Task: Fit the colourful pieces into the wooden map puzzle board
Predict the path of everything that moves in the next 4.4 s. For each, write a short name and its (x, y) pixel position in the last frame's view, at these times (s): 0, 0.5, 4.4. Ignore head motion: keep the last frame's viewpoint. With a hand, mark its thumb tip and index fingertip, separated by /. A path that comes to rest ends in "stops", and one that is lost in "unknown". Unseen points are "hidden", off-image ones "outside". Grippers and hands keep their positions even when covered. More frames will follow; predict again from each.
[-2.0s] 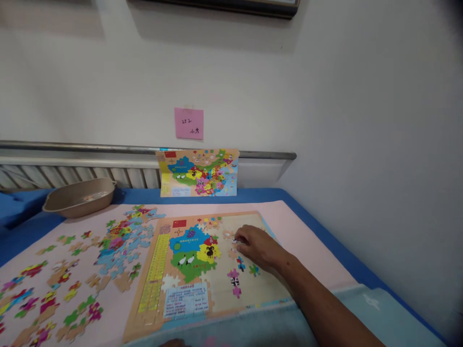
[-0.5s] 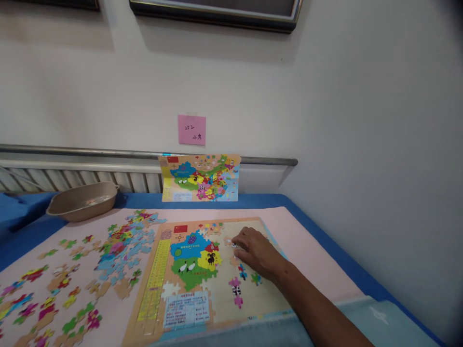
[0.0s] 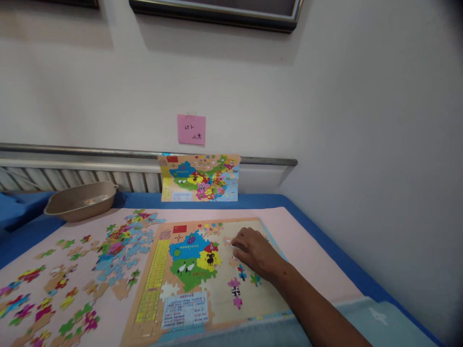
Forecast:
right hand: (237, 250)/(233, 248) (234, 249)/(230, 243) (234, 241)/(232, 238)

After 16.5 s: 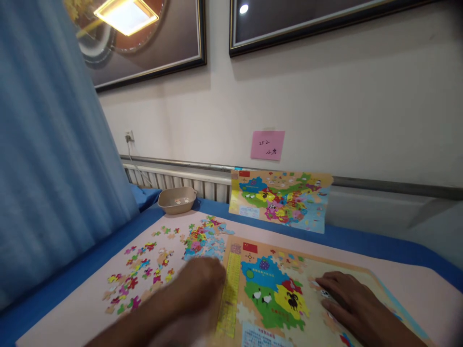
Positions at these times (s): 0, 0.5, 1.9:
left hand: (214, 273)/(210, 275) (190, 223)/(191, 222) (182, 229)/(180, 230)

